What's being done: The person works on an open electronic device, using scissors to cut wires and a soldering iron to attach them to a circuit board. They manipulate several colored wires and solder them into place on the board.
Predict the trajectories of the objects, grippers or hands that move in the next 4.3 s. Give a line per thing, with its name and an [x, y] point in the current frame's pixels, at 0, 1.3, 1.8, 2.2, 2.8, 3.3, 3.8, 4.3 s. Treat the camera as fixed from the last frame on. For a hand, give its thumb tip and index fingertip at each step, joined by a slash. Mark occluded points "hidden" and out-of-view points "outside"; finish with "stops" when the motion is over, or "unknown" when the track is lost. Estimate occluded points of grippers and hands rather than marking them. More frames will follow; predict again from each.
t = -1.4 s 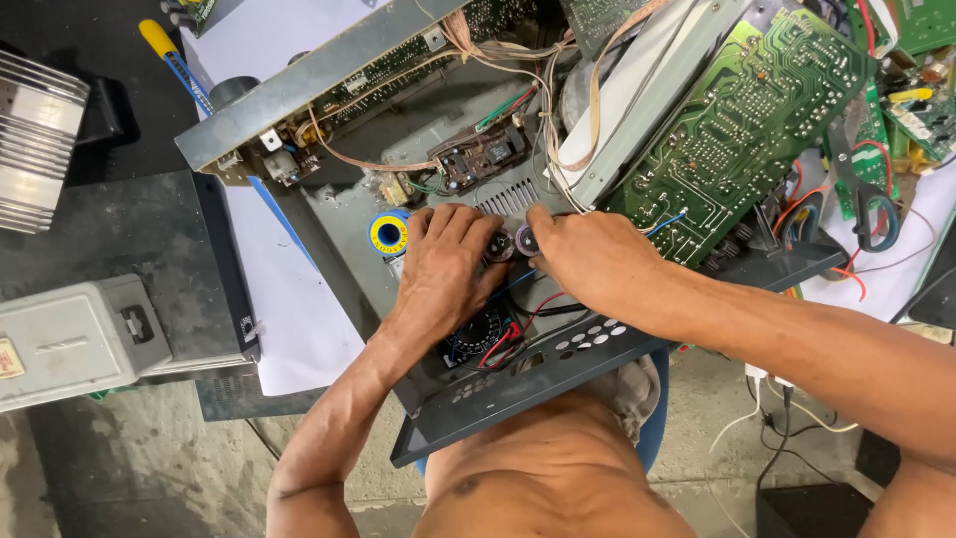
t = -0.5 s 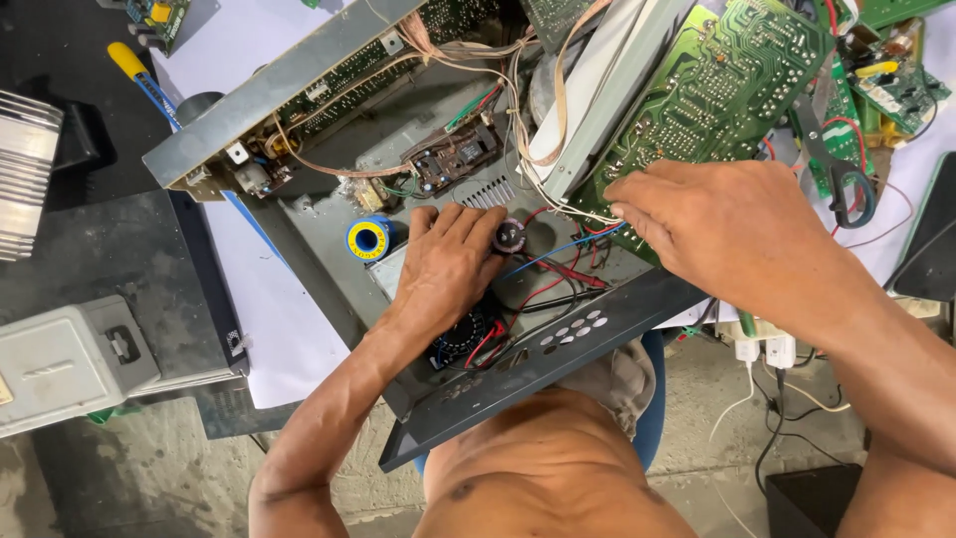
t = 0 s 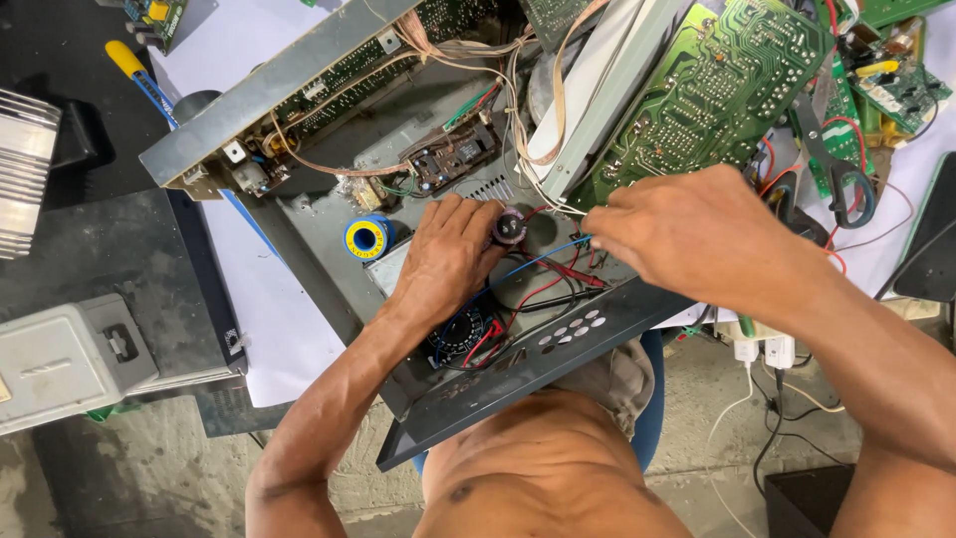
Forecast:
scissors with dark and teal handles: [826, 158] [826, 158] [826, 158] [826, 158] [826, 158] [828, 152] [910, 205] [734, 311]
thin blue wire: [568, 245] [555, 219] [528, 236] [545, 262] [586, 242] [601, 235] [595, 229] [619, 223]
left hand: [503, 241]/[498, 211] [440, 260]/[536, 235] [518, 265]/[523, 247] [538, 272]/[547, 234] [581, 288]/[591, 268] [591, 270]/[610, 261] [583, 273]/[603, 256] [649, 281]/[644, 277]
right hand: [598, 235]/[617, 233] [584, 215]/[592, 207] [543, 428]/[533, 304] [581, 343]/[578, 324] [859, 170]/[898, 150] [785, 195]/[848, 155] [853, 262]/[874, 210] [712, 397]/[727, 286]

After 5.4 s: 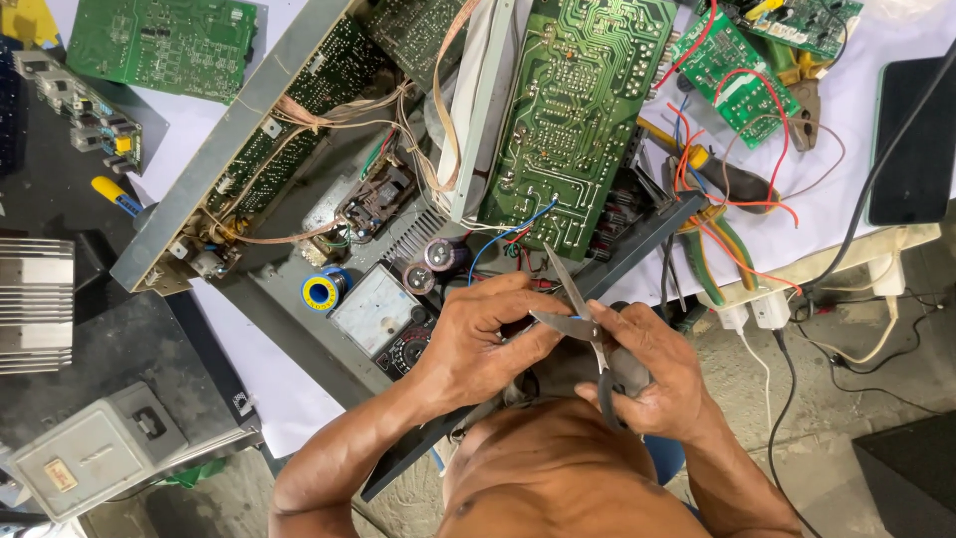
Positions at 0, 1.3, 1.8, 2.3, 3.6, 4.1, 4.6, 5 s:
scissors with dark and teal handles: [595, 335] [596, 343] [596, 345] [564, 374] [778, 106] [757, 106] [769, 87] [769, 87]
thin blue wire: [487, 247] [481, 253] [483, 254] [454, 266] [478, 242] stops
short red wire: [774, 91] [774, 91] [774, 91] [774, 91] [774, 91] [774, 91] [774, 91] [720, 74]
left hand: [563, 322]/[571, 315] [561, 334]/[572, 327] [560, 329]/[571, 320] [515, 374]/[526, 361] [464, 289]/[431, 223] [446, 272]/[436, 225] [480, 287]/[461, 250] [495, 293]/[483, 264]
right hand: [579, 384]/[598, 306] [580, 367]/[594, 312] [574, 383]/[589, 315] [557, 394]/[565, 338] [747, 157]/[798, 104] [753, 128]/[781, 98] [762, 171]/[760, 169] [675, 110]/[686, 116]

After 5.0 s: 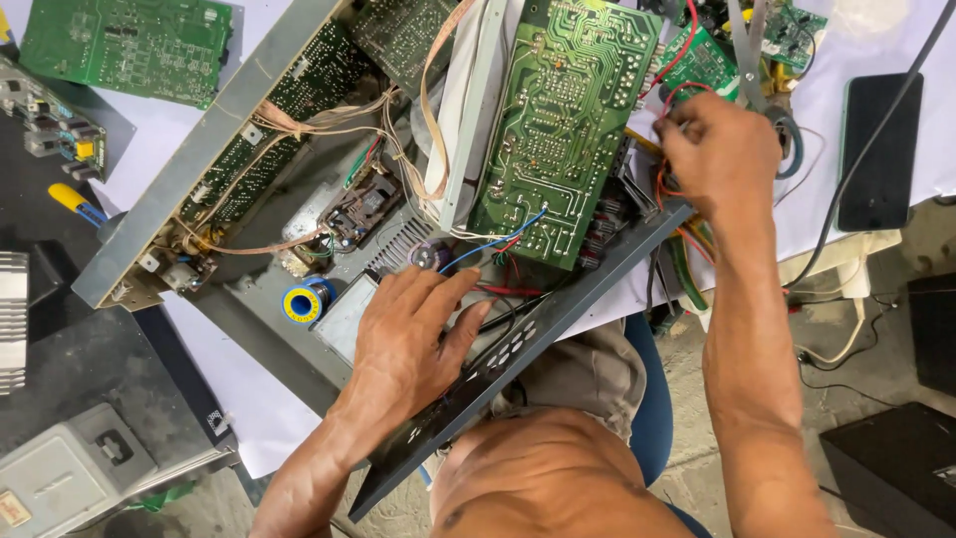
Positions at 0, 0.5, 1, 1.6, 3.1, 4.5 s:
scissors with dark and teal handles: [751, 90] [751, 90] [751, 90] [751, 90] [781, 127] [598, 338]
short red wire: [699, 85] [737, 115] [737, 115] [796, 112] [490, 246] [594, 342]
left hand: [487, 303]/[475, 273] [487, 263]/[474, 233] [467, 273]/[457, 243] [483, 287]/[472, 255] [492, 248]/[509, 241] [582, 343]/[601, 345]
right hand: [657, 119]/[668, 125] [797, 69]/[828, 11] [834, 130]/[834, 149] [828, 128]/[846, 150] [778, 171]/[805, 126] [603, 371]/[606, 312]

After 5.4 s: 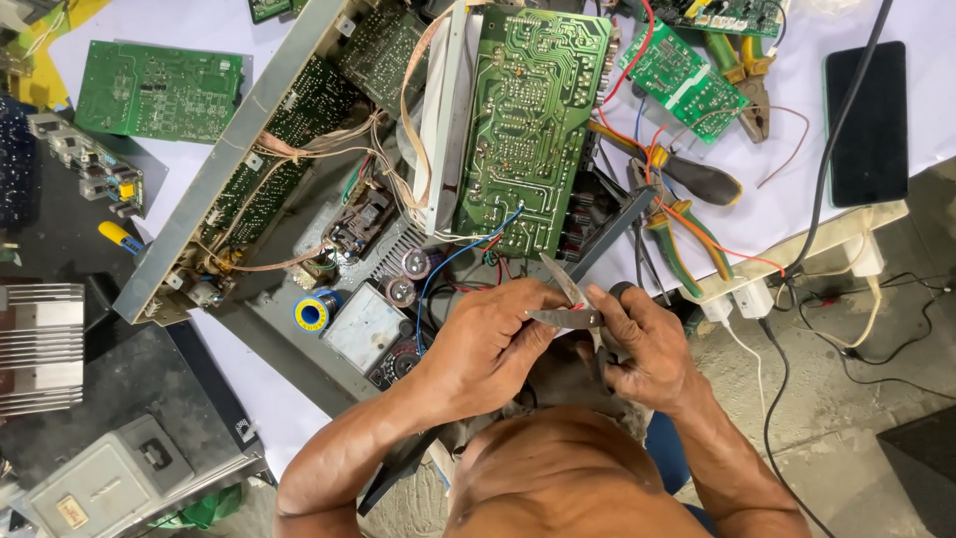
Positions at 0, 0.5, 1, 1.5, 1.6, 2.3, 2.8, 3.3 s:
scissors with dark and teal handles: [595, 320] [608, 323] [620, 324] [626, 321] [629, 315] [712, 296] [681, 262] [650, 331]
short red wire: [574, 308] [605, 317] [604, 316] [628, 312] [629, 309] [616, 286] [533, 284] [628, 290]
left hand: [556, 310]/[573, 311] [599, 304]/[607, 335] [634, 329]/[636, 325] [649, 326]/[624, 330] [642, 321]/[621, 327] [620, 293]/[625, 292] [536, 292]/[558, 277] [625, 291]/[640, 293]
right hand: [600, 350]/[594, 293] [604, 344]/[613, 290] [595, 353]/[616, 299] [605, 363]/[626, 302] [608, 357]/[633, 298] [667, 362]/[669, 271] [665, 326]/[667, 241] [654, 402]/[628, 318]

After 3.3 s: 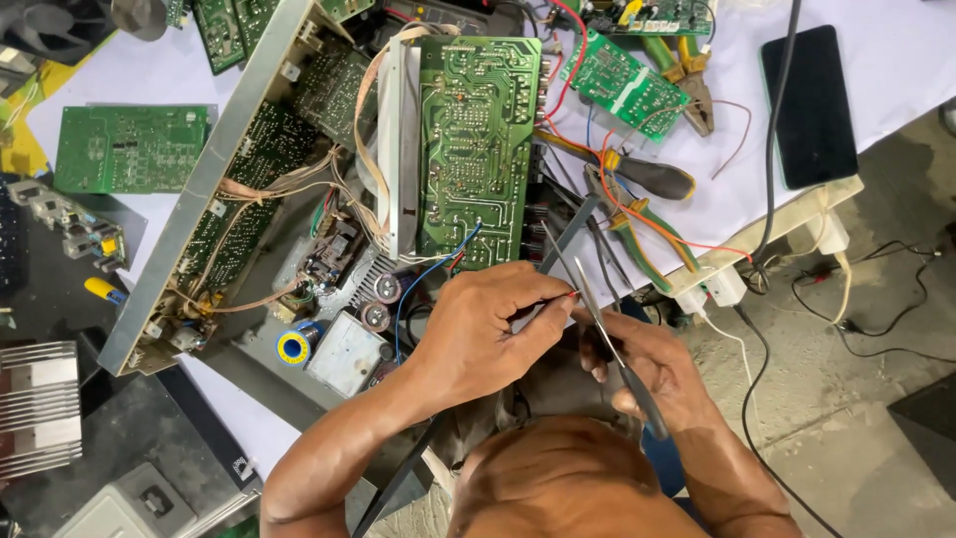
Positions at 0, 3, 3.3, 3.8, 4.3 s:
scissors with dark and teal handles: [603, 332] [600, 193] stops
orange soldering iron: hidden hidden [646, 177] [524, 342] [504, 344]
short red wire: [568, 296] [372, 284] [359, 286] [355, 335] [355, 329]
left hand: [564, 297]/[580, 298] [370, 282]/[370, 287] [359, 291]/[358, 295] [352, 338]/[348, 345] [349, 333]/[349, 340]

